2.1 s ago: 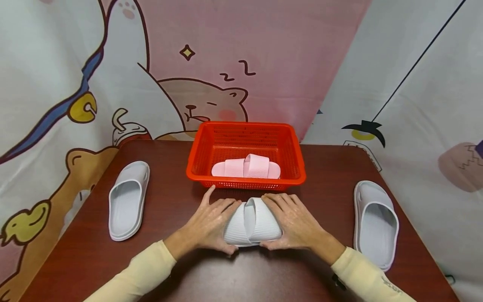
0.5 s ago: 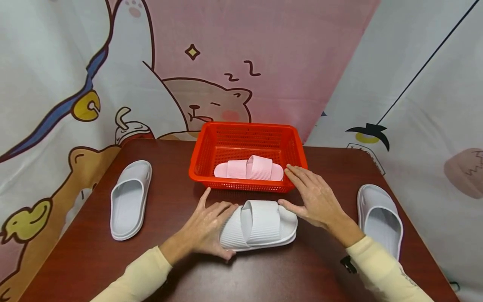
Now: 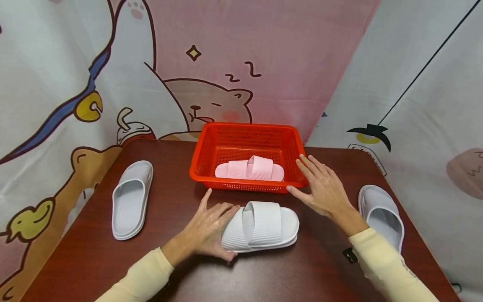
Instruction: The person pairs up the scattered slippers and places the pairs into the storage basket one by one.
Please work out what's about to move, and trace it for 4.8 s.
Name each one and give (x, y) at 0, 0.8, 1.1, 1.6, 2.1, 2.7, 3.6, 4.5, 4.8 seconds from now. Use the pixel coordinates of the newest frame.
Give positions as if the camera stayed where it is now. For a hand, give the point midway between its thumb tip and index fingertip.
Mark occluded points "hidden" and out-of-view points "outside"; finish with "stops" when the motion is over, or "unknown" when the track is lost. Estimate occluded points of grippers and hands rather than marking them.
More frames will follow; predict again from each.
nested pair of white slippers: (251, 226) (251, 226) (250, 226) (248, 221) (250, 210) (249, 199) (246, 184) (243, 167) (243, 162)
left hand: (242, 232) (241, 231) (241, 230) (240, 224) (242, 213) (241, 201) (237, 188) (234, 170) (233, 166)

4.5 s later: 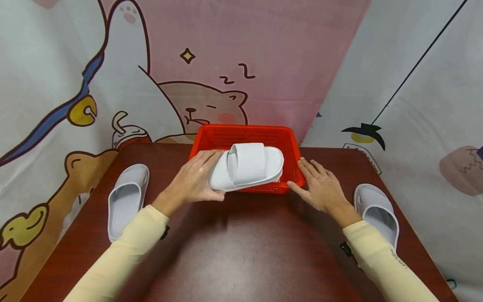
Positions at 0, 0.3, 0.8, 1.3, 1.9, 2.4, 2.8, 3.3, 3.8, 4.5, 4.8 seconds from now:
nested pair of white slippers: (239, 169) (238, 163) (240, 158) (240, 151) (243, 145) (244, 139) (243, 139) (241, 143) (243, 148) stops
left hand: (229, 172) (229, 167) (232, 162) (233, 155) (236, 150) (238, 143) (239, 142) (238, 144) (239, 150) (237, 152) (235, 156)

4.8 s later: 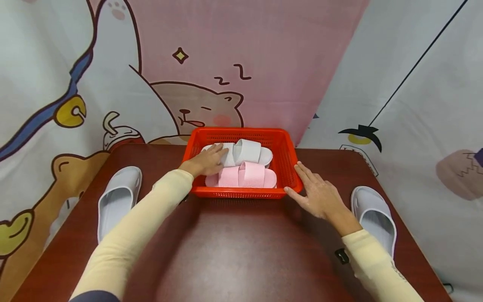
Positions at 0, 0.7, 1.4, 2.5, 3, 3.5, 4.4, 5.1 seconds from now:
left hand: (231, 158) (229, 169) (219, 197) (186, 193) (163, 187) (149, 183) (136, 185) (123, 181)
right hand: (296, 177) (285, 188) (293, 203) (317, 205) (336, 198) (351, 197) (367, 205) (373, 202)

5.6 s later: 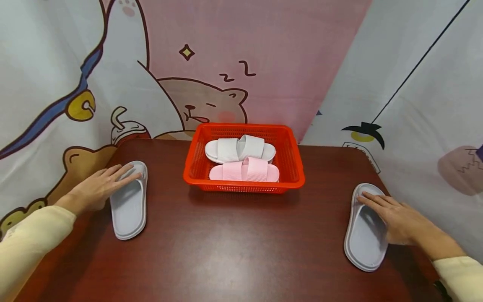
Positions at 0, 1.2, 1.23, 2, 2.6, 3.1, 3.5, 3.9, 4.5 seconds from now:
gray slipper: (129, 199) (132, 196) (132, 196) (136, 194) (142, 196) (145, 194) (149, 197) (154, 198) (160, 200)
gray slipper: (368, 226) (364, 221) (364, 220) (359, 215) (355, 214) (349, 214) (341, 216) (334, 217) (329, 217)
left hand: (128, 184) (132, 185) (133, 185) (134, 190) (140, 192) (142, 193) (144, 197) (148, 198) (155, 200)
right hand: (377, 217) (380, 216) (380, 216) (378, 214) (373, 214) (365, 215) (357, 217) (350, 219) (346, 217)

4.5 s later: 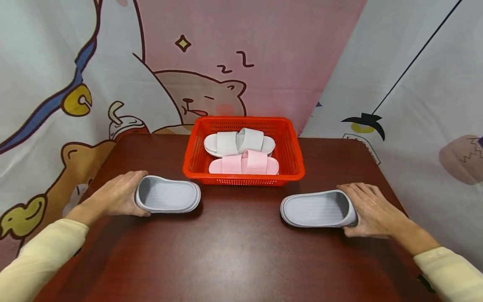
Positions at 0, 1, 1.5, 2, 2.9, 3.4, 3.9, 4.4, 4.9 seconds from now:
gray slipper: (159, 195) (176, 200) (181, 202) (188, 203) (201, 208) (209, 211) (216, 211) (222, 212) (225, 214)
gray slipper: (329, 209) (321, 209) (314, 211) (306, 213) (298, 214) (290, 214) (286, 213) (280, 214) (273, 214)
left hand: (154, 195) (171, 201) (176, 203) (183, 203) (195, 206) (203, 209) (210, 210) (217, 209) (223, 211)
right hand: (346, 209) (337, 209) (329, 211) (321, 212) (313, 213) (304, 213) (300, 213) (295, 215) (288, 215)

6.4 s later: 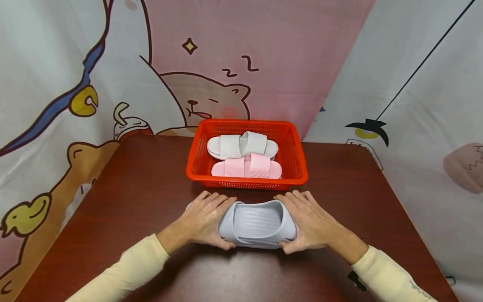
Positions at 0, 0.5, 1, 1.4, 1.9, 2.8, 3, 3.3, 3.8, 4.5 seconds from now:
gray slipper: (264, 222) (259, 221) (258, 221) (257, 223) stops
right hand: (282, 222) (275, 220) (273, 221) (271, 222) (277, 223) (275, 222) (273, 222) (271, 222) stops

